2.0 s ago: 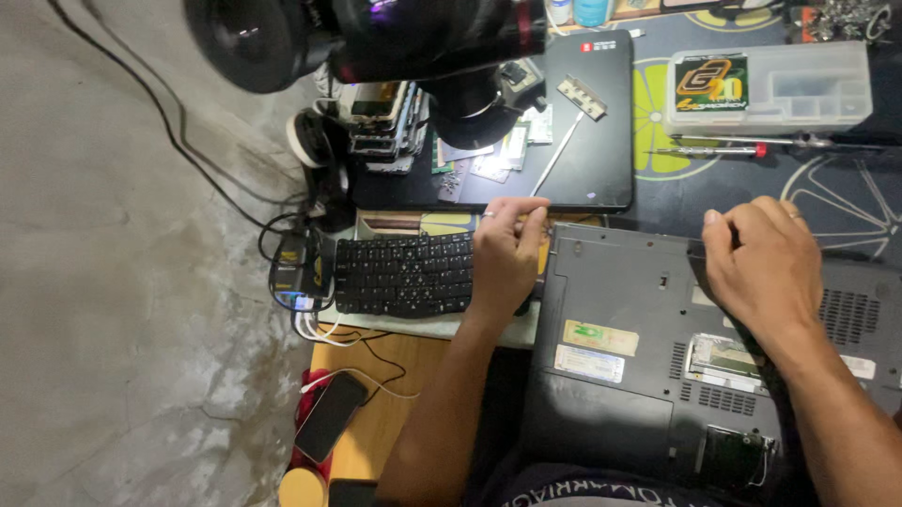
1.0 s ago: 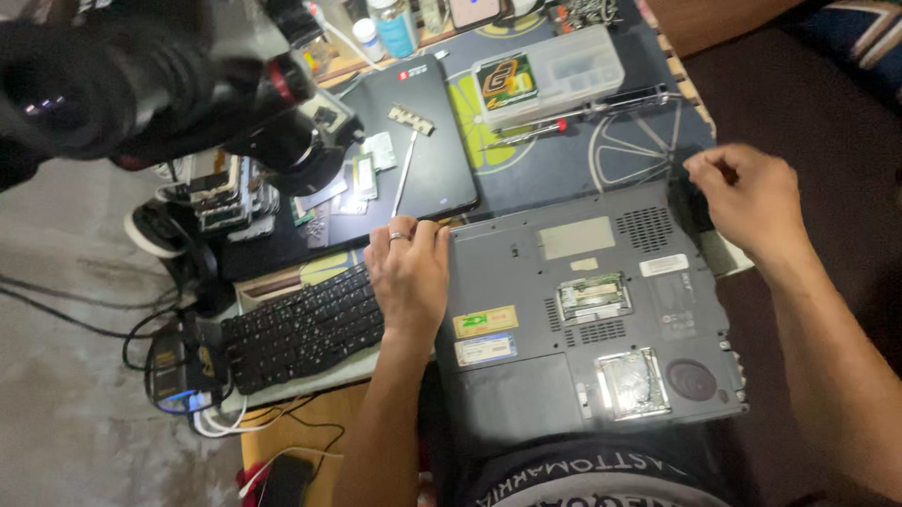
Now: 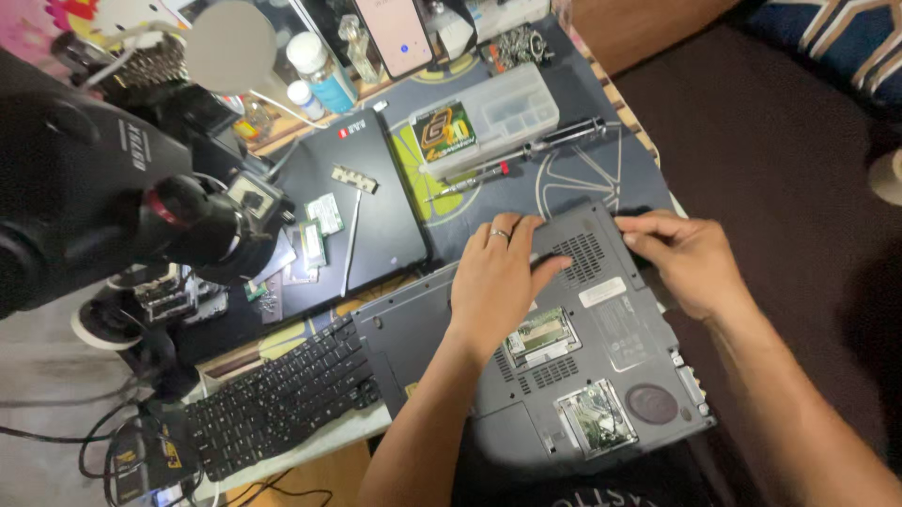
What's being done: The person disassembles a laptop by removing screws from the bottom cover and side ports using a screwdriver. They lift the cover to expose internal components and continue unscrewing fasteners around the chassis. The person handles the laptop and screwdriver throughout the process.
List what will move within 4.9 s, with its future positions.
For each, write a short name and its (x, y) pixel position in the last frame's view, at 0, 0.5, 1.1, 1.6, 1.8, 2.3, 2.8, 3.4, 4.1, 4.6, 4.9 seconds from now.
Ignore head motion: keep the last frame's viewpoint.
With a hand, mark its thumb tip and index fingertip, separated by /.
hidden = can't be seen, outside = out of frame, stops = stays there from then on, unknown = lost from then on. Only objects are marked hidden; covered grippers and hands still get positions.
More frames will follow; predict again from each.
gray laptop: (536, 345) (524, 350) (525, 351) (522, 351) (522, 350) (528, 351) (548, 371) (616, 386) outside outside (496, 487)
left hand: (568, 260)/(535, 218) (559, 263)/(531, 224) (557, 256)/(535, 223) (557, 259)/(532, 225) (557, 259)/(533, 227) (560, 257)/(533, 222) (629, 266)/(565, 252) (696, 414)/(577, 305) outside/(436, 455) outside/(384, 449) outside/(362, 437)
right hand: (627, 236)/(615, 225) (641, 256)/(631, 253) (628, 249)/(627, 254) (629, 249)/(621, 254) (627, 252)/(623, 253) (635, 257)/(627, 248) (663, 337)/(670, 271) (736, 389)/(744, 316) outside/(569, 415) outside/(511, 466) (576, 478)/(525, 441)

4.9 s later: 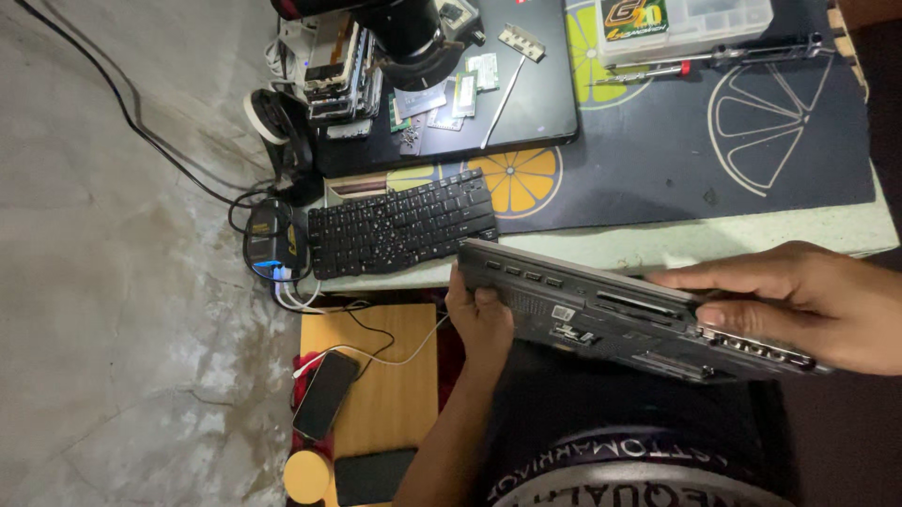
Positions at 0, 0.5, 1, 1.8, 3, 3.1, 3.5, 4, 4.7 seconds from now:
gray laptop: (620, 317) (610, 307) (607, 293) (603, 291) (599, 302) (597, 300) (611, 295) (598, 294) (590, 284)
left hand: (488, 292)/(490, 258) (495, 302)/(487, 258) (496, 291)/(482, 252) (497, 288)/(477, 257) (631, 342)/(609, 318) (631, 342)/(609, 318) (622, 333)/(601, 297) (560, 293)/(529, 237) (555, 291)/(516, 230)
right hand: (707, 325)/(657, 291) (702, 329)/(656, 284) (751, 304)/(722, 286) (740, 342)/(748, 312) (672, 360)/(666, 321) (666, 359)/(656, 320) (677, 342)/(673, 300) (656, 308)/(654, 279) (656, 300)/(663, 291)

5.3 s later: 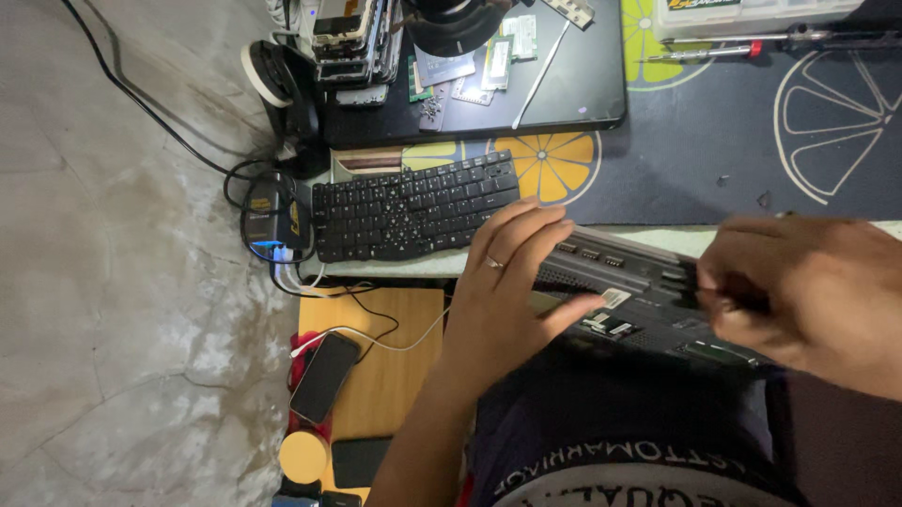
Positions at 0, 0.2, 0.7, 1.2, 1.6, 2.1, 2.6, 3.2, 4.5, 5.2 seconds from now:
gray laptop: (641, 299) (650, 298) (665, 294) (658, 313) (667, 309) (677, 314) (668, 309) (651, 298) (641, 297) (633, 291)
left hand: (602, 302)/(564, 228) (590, 280)/(544, 198) (604, 213)/(569, 178) (612, 162)/(606, 147) (631, 162)/(627, 157) (675, 218)/(686, 203) (726, 240)/(736, 214) (710, 219)/(707, 213) (762, 222)/(731, 221) (731, 205)/(705, 201)
right hand: (716, 309)/(718, 290) (731, 311)/(738, 297) (797, 249)/(787, 223) (728, 257)/(779, 226) (728, 220)/(775, 225) (812, 242)/(803, 217) (831, 250)/(854, 216) (796, 272)/(813, 253) (767, 306)/(775, 284) (746, 309)/(748, 285)

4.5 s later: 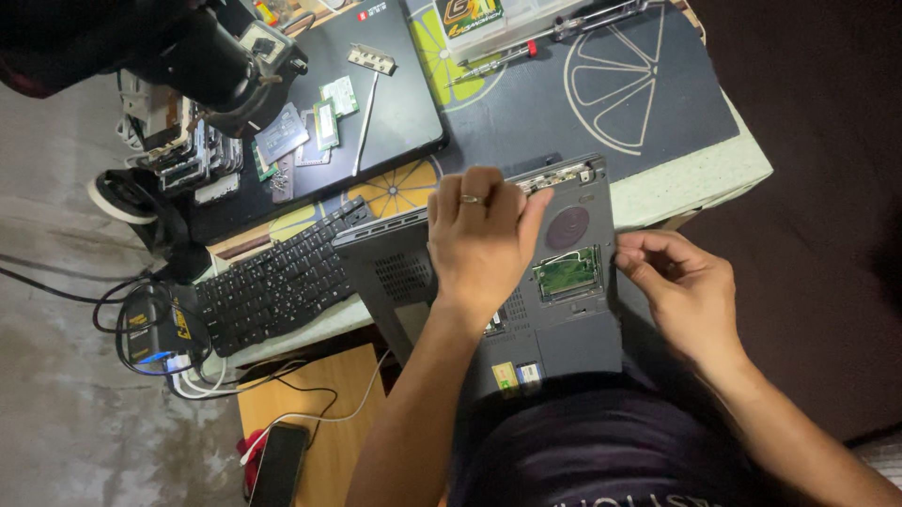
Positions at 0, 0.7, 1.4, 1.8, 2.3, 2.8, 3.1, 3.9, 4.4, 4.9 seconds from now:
gray laptop: (500, 289) (490, 285) (452, 280) (438, 273) (447, 283) (451, 281) (456, 283) (479, 279) (473, 278) (470, 278)
silver precision screwdriver with red cap: (496, 63) (496, 63) (495, 57) (526, 76) (544, 118) (546, 93) (566, 74) (629, 180) (614, 185) (603, 182)
metal tweezers: (507, 49) (507, 49) (507, 49) (502, 76) (518, 114) (514, 73) (522, 56) stops
black-handled screwdriver: (595, 20) (595, 20) (595, 20) outside outside stops
left hand: (548, 193)/(518, 200) (518, 187)/(494, 190) (477, 186)/(447, 189) (457, 182)/(427, 188) (465, 180)/(437, 188) (468, 180)/(442, 184) (477, 179)/(457, 166) (548, 177)/(495, 187) (544, 178)/(491, 188) (538, 179)/(486, 188)
right hand: (624, 260)/(622, 239) (607, 269)/(599, 247) (502, 63)/(502, 47) (539, 74)/(541, 68) (547, 137)/(534, 106) (536, 98)/(517, 94) (563, 76)/(563, 62) (631, 192)/(648, 188) (616, 197)/(627, 189) (601, 193)/(624, 195)

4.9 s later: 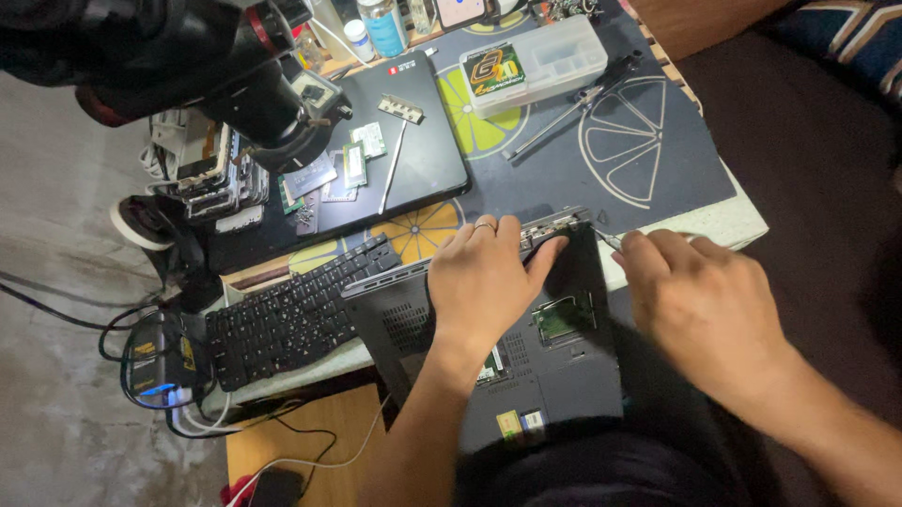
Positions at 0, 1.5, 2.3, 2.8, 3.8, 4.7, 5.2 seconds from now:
silver precision screwdriver with red cap: (620, 248) (624, 254) (636, 259) (603, 270) (613, 252) (548, 126) (552, 124)
left hand: (560, 242)/(510, 249) (563, 247)/(510, 252) (562, 248)/(509, 253) (562, 247)/(509, 251) (564, 248)/(511, 240) (500, 162)/(500, 162) (495, 118)/(499, 119)
right hand: (622, 259)/(644, 262) (636, 294)/(630, 262) (633, 275)/(650, 249) (625, 316)/(610, 289) (622, 267)/(628, 248) (536, 135)/(534, 123) (547, 132)/(544, 115)

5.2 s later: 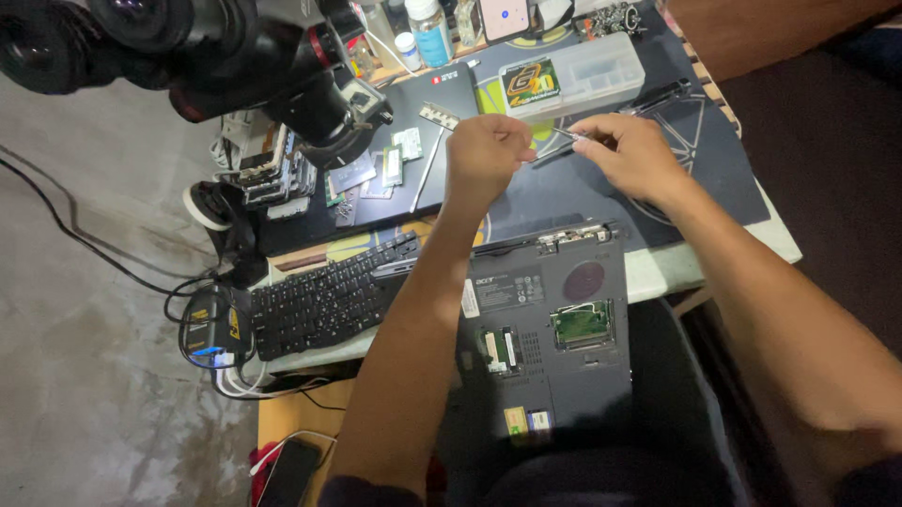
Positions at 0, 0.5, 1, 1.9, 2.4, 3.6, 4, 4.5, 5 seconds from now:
silver precision screwdriver with red cap: (581, 138) (625, 191) (651, 270) (633, 294) (610, 319) (665, 335) (664, 339) (647, 319) (627, 310)
left hand: (523, 130)/(528, 131) (584, 177)/(583, 159) (582, 268)/(571, 239) (610, 281)/(613, 264) (584, 301)/(581, 286) (421, 225)/(415, 217) (620, 250)/(577, 238) (618, 251)/(573, 234) (608, 247)/(563, 237)
right hand: (575, 146)/(574, 130) (627, 208)/(623, 186) (652, 284)/(661, 265) (642, 314)/(638, 290) (624, 346)/(606, 296) (678, 355)/(674, 332) (681, 354)/(671, 336) (656, 337)/(656, 325) (633, 322)/(658, 341)

